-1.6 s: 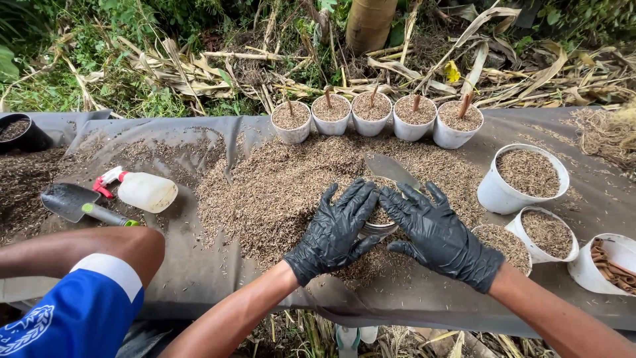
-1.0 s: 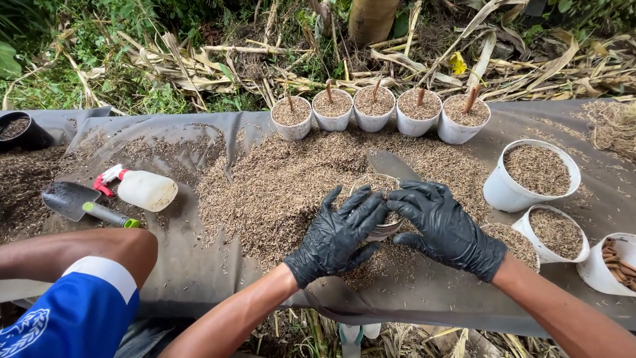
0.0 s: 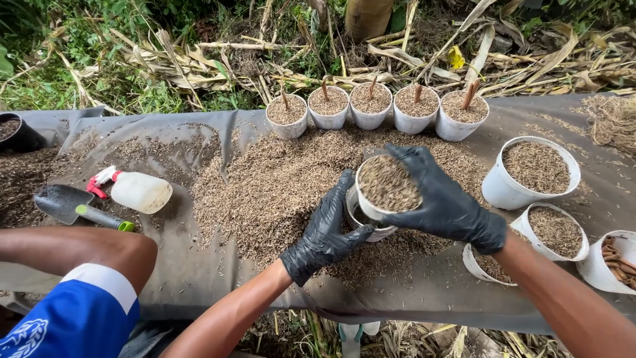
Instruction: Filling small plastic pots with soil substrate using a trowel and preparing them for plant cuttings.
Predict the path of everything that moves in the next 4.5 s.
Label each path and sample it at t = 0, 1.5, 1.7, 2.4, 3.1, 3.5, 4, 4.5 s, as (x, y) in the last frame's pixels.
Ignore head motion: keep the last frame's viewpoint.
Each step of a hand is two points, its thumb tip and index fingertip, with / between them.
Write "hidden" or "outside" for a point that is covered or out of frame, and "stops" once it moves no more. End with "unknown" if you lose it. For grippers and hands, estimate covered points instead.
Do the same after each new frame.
garden trowel with green-accented handle: (394, 172) (394, 172) (394, 172) (429, 155) (372, 177) (393, 160) (442, 171) (429, 185)
small white plastic pot: (389, 187) (609, 197) stops
left hand: (383, 219)/(348, 165) (376, 232)/(360, 175) (382, 233)/(364, 171) (323, 154)/(305, 139) (366, 137)/(355, 132) (338, 175)/(329, 137) (389, 230)/(349, 169) (395, 227)/(345, 171)
right hand: (376, 223)/(389, 143) (597, 157)/(632, 156) (438, 194)/(450, 203) (446, 178)/(454, 170) (398, 185)/(392, 177) (424, 172)/(416, 157) (475, 182)/(470, 159) (450, 166)/(446, 164)

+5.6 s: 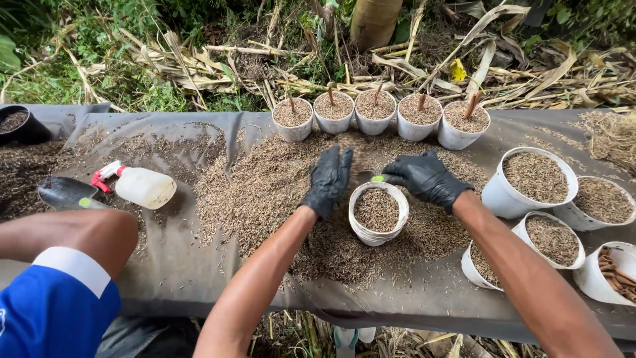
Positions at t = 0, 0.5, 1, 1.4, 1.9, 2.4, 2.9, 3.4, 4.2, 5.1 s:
garden trowel with green-accented handle: (374, 178) (407, 156) (450, 182) (443, 176) (443, 193) (455, 171) (394, 165) (435, 178) (450, 189) (451, 189)
left hand: (353, 152)/(343, 150) (338, 169)/(332, 142) (393, 235)/(353, 173) (388, 233)/(351, 171) (384, 234)/(351, 182) (332, 187)/(313, 161) (335, 146)/(340, 124) (337, 192)/(331, 156) (369, 225)/(371, 183) (378, 248)/(386, 208)
right hand: (387, 181)/(386, 177) (436, 160)/(426, 149) (490, 179)/(477, 166) (458, 171)/(489, 172) (473, 186)/(497, 197) (465, 162)/(494, 167) (417, 172)/(419, 163) (472, 175)/(476, 161) (507, 192)/(492, 172) (500, 197)/(493, 176)

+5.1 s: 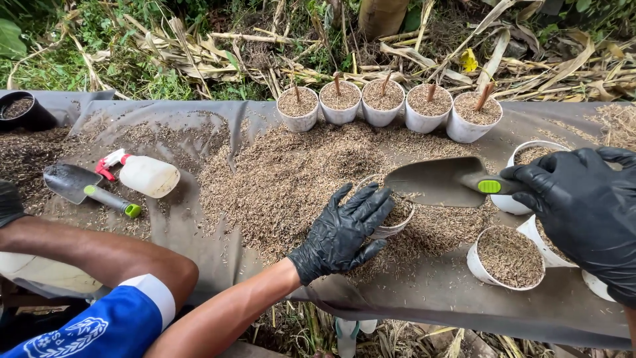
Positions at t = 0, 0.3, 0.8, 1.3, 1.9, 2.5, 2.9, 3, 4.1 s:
garden trowel with green-accented handle: (463, 183) (462, 159) (423, 181) (418, 167) stops
small white plastic pot: (386, 207) (386, 207) (386, 207) (386, 207) (386, 207) (386, 201) (388, 196) (391, 193) (604, 128)
left hand: (384, 242)/(394, 202) (389, 245)/(397, 200) (400, 239)/(406, 196) (393, 235)/(391, 186) (382, 234)/(385, 191) (377, 225)/(359, 173) (378, 228)/(359, 173) (382, 225)/(362, 167) (383, 231)/(365, 176)
right hand: (513, 192)/(506, 170) (499, 160)/(514, 165) (431, 194)/(440, 175) (394, 242)/(391, 194) (388, 242)/(390, 179) (368, 228)/(377, 161) (374, 226)/(379, 165) (374, 222)/(385, 155) (583, 133)/outside

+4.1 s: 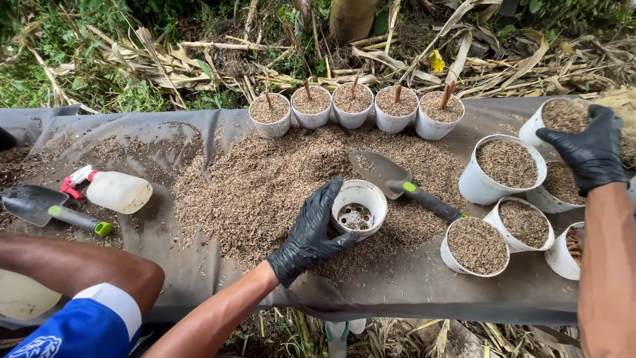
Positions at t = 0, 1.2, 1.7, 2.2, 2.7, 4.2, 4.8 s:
garden trowel with green-accented handle: (401, 184) (401, 184) (402, 184) (410, 158) (355, 172) (391, 174) (404, 148)
small white plastic pot: (556, 122) (537, 145) stops
left hand: (360, 232)/(340, 179) (359, 234)/(336, 181) (319, 180)/(318, 163) (314, 150)/(296, 143) (344, 137)/(334, 132) (384, 217)/(335, 150) (323, 167)/(304, 141)
right hand: (540, 127)/(592, 106) (524, 124)/(553, 124) (410, 201)/(422, 192) (424, 178)/(435, 162) (373, 183)/(373, 177) (418, 155)/(423, 170) (415, 147)/(435, 164)

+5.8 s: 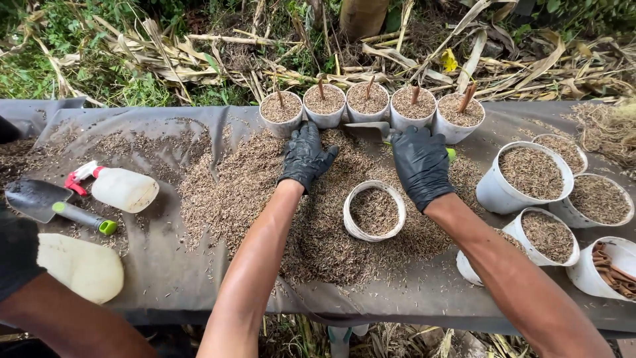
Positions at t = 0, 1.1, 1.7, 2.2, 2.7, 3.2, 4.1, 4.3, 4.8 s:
garden trowel with green-accented handle: (382, 130) (375, 153) (366, 150) (425, 136) (428, 149) (438, 148) (390, 156) (413, 152) (434, 157)
small white plastic pot: (375, 211) (375, 211) (375, 211) (374, 208) (363, 198) (368, 199) (369, 207) (369, 207) (366, 201)
left hand: (337, 148)/(312, 123) (327, 142)/(314, 158) (322, 123)/(323, 117) (389, 234)/(367, 170) (381, 208)/(342, 145) (384, 216)/(348, 152) (330, 152)/(327, 132) (362, 212)/(348, 157) (384, 211)/(347, 152)
right hand: (399, 143)/(409, 147) (399, 157)/(405, 164) (392, 168)/(386, 156) (442, 141)/(449, 130) (454, 145)/(459, 129) (489, 136)/(528, 80) (409, 154)/(411, 154) (436, 155)/(440, 149) (465, 151)/(465, 135)

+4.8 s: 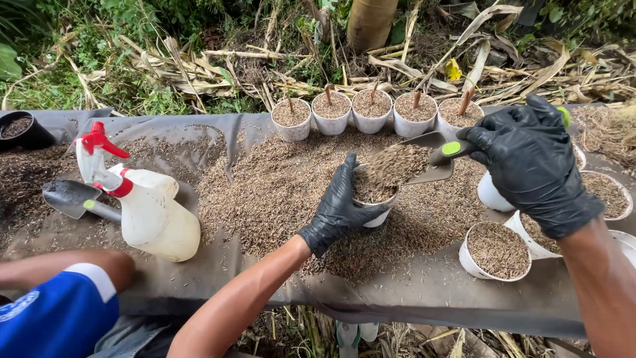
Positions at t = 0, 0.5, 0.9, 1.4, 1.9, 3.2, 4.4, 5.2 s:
garden trowel with green-accented handle: (437, 155) (434, 152) (439, 143) (434, 177) (452, 183) (422, 183) (422, 183) hidden
small white plastic pot: (374, 198) (376, 198) (377, 197) (376, 201) (373, 207) (373, 207) (375, 204) (390, 178)
left hand: (390, 206)/(355, 151) (393, 206)/(358, 150) (394, 207)/(355, 148) (388, 223)/(348, 161) (388, 224)/(368, 170) (381, 232)/(378, 184) (378, 228)/(373, 171) (375, 226)/(348, 161)
right hand: (466, 148)/(465, 133) (467, 140)/(458, 135) (473, 134)/(480, 132) (474, 181)/(462, 158) (490, 184)/(479, 169) (363, 234)/(372, 180) (367, 238)/(367, 168) (381, 206)/(398, 138)

